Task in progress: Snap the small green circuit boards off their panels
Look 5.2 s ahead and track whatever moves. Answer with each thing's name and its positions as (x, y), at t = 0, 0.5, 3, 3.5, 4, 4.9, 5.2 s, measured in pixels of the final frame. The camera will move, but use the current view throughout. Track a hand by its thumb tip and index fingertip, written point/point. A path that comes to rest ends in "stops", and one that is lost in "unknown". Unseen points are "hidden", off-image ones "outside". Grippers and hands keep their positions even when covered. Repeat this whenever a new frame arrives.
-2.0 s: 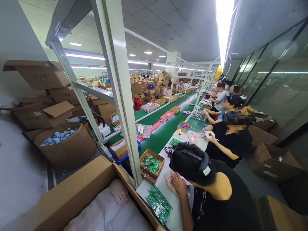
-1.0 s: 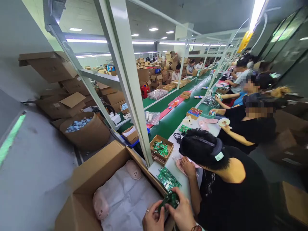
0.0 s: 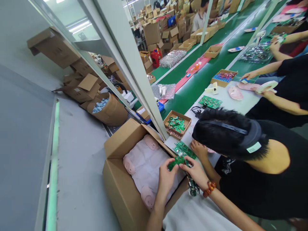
partial green circuit board panel: (192, 182) (199, 180) (178, 178) (178, 176) (177, 177) (167, 167) (177, 172)
small green circuit board: (176, 162) (175, 119) hidden hidden hidden hidden hidden
left hand: (176, 163)/(175, 158) (177, 122)/(175, 119) unknown
right hand: (179, 164)/(181, 163) (188, 163)/(185, 164) (188, 176)/(188, 179) (183, 177)/(185, 170) (190, 167)/(189, 162) (171, 150)/(171, 150) (177, 166)/(178, 163)

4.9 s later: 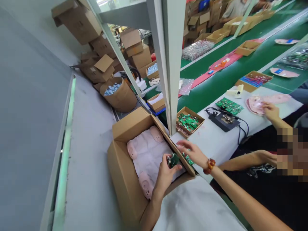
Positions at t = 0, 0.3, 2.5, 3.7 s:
partial green circuit board panel: (173, 160) (181, 166) (175, 174) (162, 178)
left hand: (181, 164)/(173, 160) (180, 164)/(180, 165) unknown
right hand: (179, 145)/(179, 145) (183, 162)/(184, 159) (185, 175)/(178, 164) (192, 134)/(189, 136)

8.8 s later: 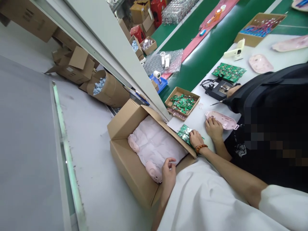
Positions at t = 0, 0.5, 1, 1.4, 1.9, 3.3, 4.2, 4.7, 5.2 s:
full green circuit board panel: (186, 134) (187, 135) (190, 136) (179, 138) (168, 156) (159, 186) (151, 192) (155, 201) (151, 204)
thin green edge strip: hidden hidden (193, 126) (189, 127) (185, 128) (187, 134) stops
right hand: (204, 126)/(201, 125) (187, 134)/(189, 130) (190, 132)/(190, 136) (183, 141)/(181, 141) (185, 127)/(188, 132) (173, 156)/(182, 161) (168, 165)/(172, 169) (173, 173)/(185, 180) (171, 178)/(182, 189)

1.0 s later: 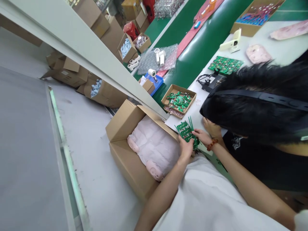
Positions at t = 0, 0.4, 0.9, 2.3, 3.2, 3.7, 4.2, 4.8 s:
full green circuit board panel: (188, 135) (176, 137) (165, 156) (158, 185) (151, 189) (156, 196) (153, 199) (141, 223)
thin green edge strip: (191, 123) (188, 124) (184, 126) (186, 132) stops
left hand: (191, 140)/(185, 133) (180, 143)/(179, 139) (164, 156)/(162, 154) (161, 180)/(159, 163) (149, 167)/(151, 164) (163, 179)/(156, 166) (160, 182)/(153, 169) (151, 198)/(145, 187)
right hand: (188, 130)/(188, 133) (181, 140)/(179, 140) (183, 126)/(186, 130) (169, 157)/(180, 161) (164, 167)/(169, 170) (170, 174)/(182, 181) (168, 180)/(179, 191) (158, 206)/(173, 212)

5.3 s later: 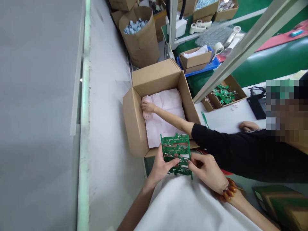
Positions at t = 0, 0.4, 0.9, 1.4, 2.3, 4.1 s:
full green circuit board panel: (176, 155) (174, 157) (174, 157) (167, 147) (175, 148) (199, 142)
left hand: (180, 159)/(171, 142) (177, 160)/(169, 145) (178, 161)/(170, 149) (169, 151)/(162, 142) (178, 151)/(170, 141) (188, 123)/(187, 125)
right hand: (187, 160)/(199, 169) (185, 163)/(197, 175) (185, 162)/(194, 176) (184, 163)/(187, 170) (190, 164)/(201, 174) (220, 128)/(214, 132)

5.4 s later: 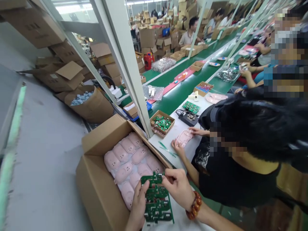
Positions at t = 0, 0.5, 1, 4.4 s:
full green circuit board panel: (157, 198) (158, 199) (157, 198) (150, 193)
left hand: (147, 178)/(147, 178) (150, 184)/(149, 184) (145, 181)/(150, 180) (137, 173)/(139, 173)
right hand: (163, 178)/(174, 184) (166, 179)/(177, 190) (162, 173)/(173, 182) (154, 178)/(162, 186)

